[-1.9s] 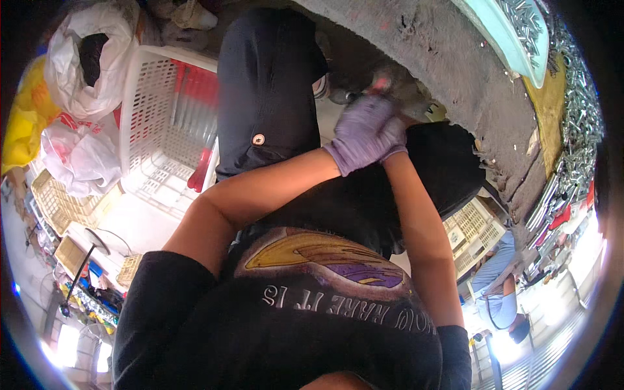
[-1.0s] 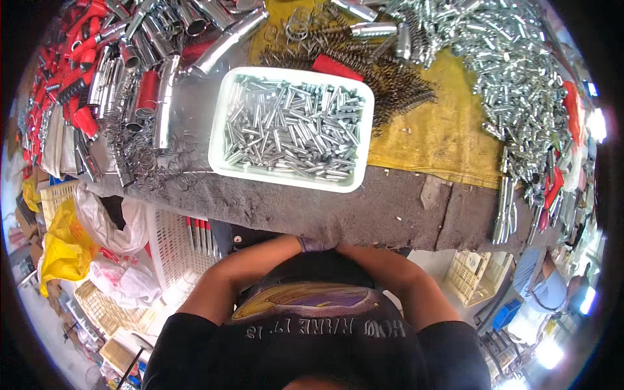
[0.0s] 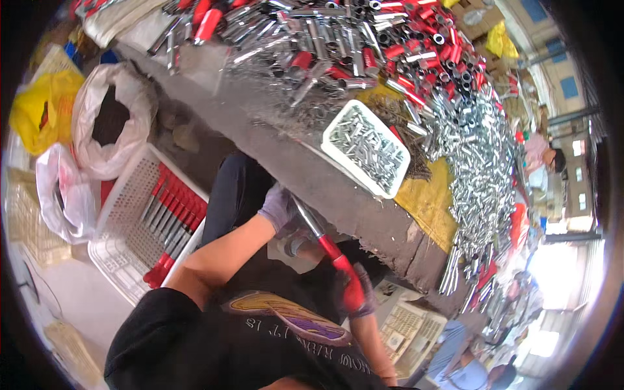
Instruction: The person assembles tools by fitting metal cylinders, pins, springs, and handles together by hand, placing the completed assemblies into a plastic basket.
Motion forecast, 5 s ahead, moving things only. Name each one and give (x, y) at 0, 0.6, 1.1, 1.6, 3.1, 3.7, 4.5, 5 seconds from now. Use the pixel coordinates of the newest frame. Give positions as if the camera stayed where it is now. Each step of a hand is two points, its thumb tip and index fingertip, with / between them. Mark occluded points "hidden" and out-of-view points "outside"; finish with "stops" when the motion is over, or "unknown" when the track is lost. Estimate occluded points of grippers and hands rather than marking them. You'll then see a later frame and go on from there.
assembled chrome tool with red pistol grip: (333, 253) (165, 228) (182, 252) (173, 248) hidden hidden hidden hidden
narrow chrome tube: hidden hidden hidden hidden (450, 248) (415, 288) (385, 187) (359, 157)
left hand: (296, 182)/(302, 181) (151, 194)/(159, 192) (167, 244)/(162, 241) (161, 262)/(160, 253) (173, 211)/(169, 197) (389, 309)/(397, 291) (372, 200)/(376, 185) (352, 172)/(352, 165)
right hand: (347, 269)/(335, 264) (308, 234)/(302, 223) (308, 248)/(307, 244) (272, 259)/(273, 252) (448, 266)/(453, 265) (402, 294)/(404, 281) (436, 172)/(424, 173) (431, 107)/(427, 107)

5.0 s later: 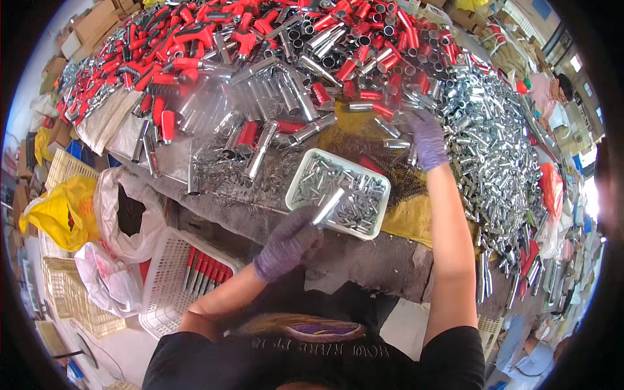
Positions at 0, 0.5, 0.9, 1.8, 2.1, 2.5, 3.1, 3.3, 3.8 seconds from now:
narrow chrome tube: (328, 209) (325, 205) (328, 207) (321, 213) (322, 210) (323, 239) (334, 274) (327, 274) (307, 265)
small metal cylinder: hidden (435, 125) (416, 130) (338, 195) (338, 185) (348, 214) hidden hidden hidden
wide chrome sleeve tube: (314, 128) (314, 128) (314, 128) (314, 128) (324, 113) (393, 173) (348, 255) (342, 259) (322, 245)
left hand: (320, 228)/(325, 217) (314, 220)/(322, 213) (315, 224)/(324, 213) (314, 225)/(325, 208) (314, 217)/(321, 209) (321, 233)/(327, 236) (338, 272)/(350, 269) (328, 278)/(343, 270) (309, 268)/(322, 261)
right hand: (406, 113)/(404, 114) (436, 117)/(430, 128) (416, 124)/(418, 135) (323, 147)/(319, 129) (329, 124)/(328, 108) (414, 164)/(418, 127) (353, 222)/(357, 219) (347, 227)/(350, 228) (343, 189)/(341, 177)

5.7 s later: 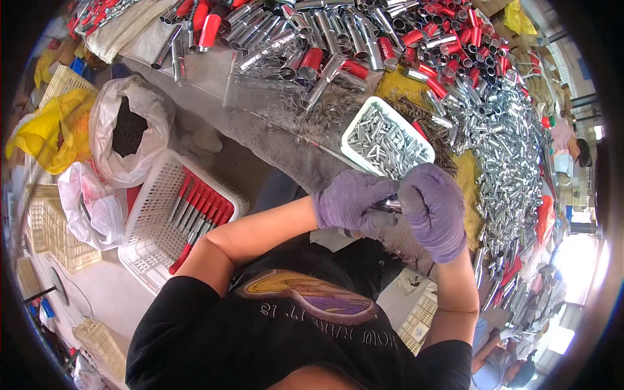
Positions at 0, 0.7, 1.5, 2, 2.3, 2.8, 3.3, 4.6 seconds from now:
wide chrome sleeve tube: (388, 204) (398, 216) (406, 226) (391, 236) (393, 234) (397, 237) (398, 235) (357, 176)
left hand: (390, 226)/(400, 193) (387, 212)/(394, 189) (385, 234)/(403, 212) (372, 236)/(382, 225) (380, 235)/(390, 222) (376, 240)/(394, 226) (372, 229)/(389, 219) (351, 195)/(366, 185)
right hand: (394, 199)/(404, 192) (376, 169)/(390, 173) (399, 234)/(413, 216) (388, 249)/(399, 230) (386, 247)/(399, 231) (397, 244)/(408, 221) (471, 255)/(468, 234) (393, 45)/(397, 42)

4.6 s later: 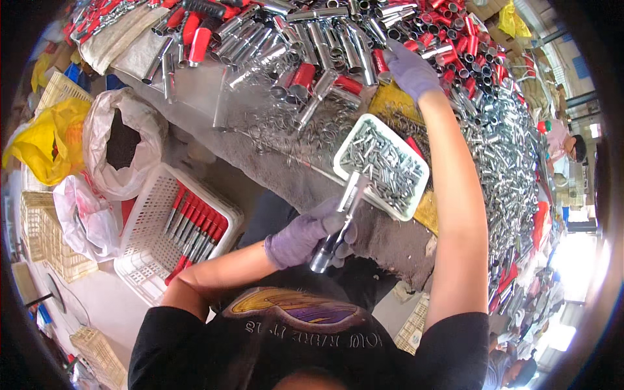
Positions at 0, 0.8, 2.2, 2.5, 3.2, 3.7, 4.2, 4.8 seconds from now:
wide chrome sleeve tube: (350, 197) hidden (317, 181) hidden hidden hidden (384, 235) (385, 240)
red metal sleeve: (381, 61) (388, 222) (336, 172) (317, 149) (313, 155) (362, 178) (415, 253) (412, 252)
coiled metal spring: hidden hidden (365, 157) (342, 200) (343, 173) (397, 180) hidden hidden
red and black pistol-grip handle: hidden hidden hidden outside (424, 14) (509, 161) (456, 275) (456, 270)
left hand: (343, 217)/(359, 204) (380, 246)/(391, 218) (341, 199)/(347, 160) (323, 209)/(338, 176) (325, 202)/(335, 161) (349, 205)/(357, 166) (383, 253)/(407, 228) (380, 250)/(387, 227)
right hand: (388, 57)/(392, 52) (409, 231)/(410, 203) (431, 65)/(429, 55) outside (419, 23)/(429, 4) (494, 171)/(503, 129) (455, 282)/(458, 268) (443, 279)/(452, 258)

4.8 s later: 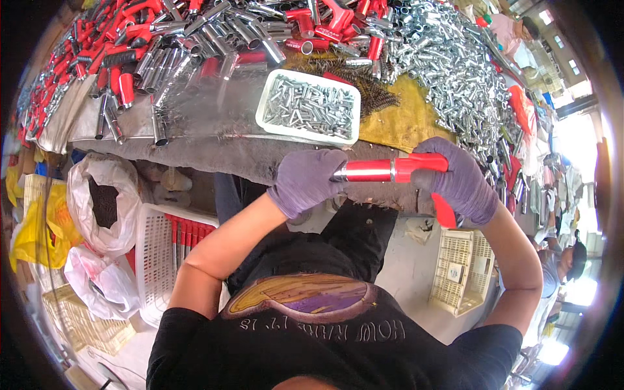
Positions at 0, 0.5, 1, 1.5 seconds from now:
wide chrome sleeve tube: (338, 173) (339, 188) (335, 187) (332, 186)
red metal sleeve: (369, 171) (366, 193) (355, 186) (358, 190)
red and black pistol-grip handle: (425, 168) (418, 210) (412, 205) (410, 204)
left hand: (345, 187)/(341, 162) (337, 194)/(338, 173) (340, 190)/(338, 169) (330, 194)/(335, 170)
right hand: (414, 182)/(415, 159) (412, 208)/(408, 200) (410, 204)/(400, 195) (399, 227)/(401, 216)

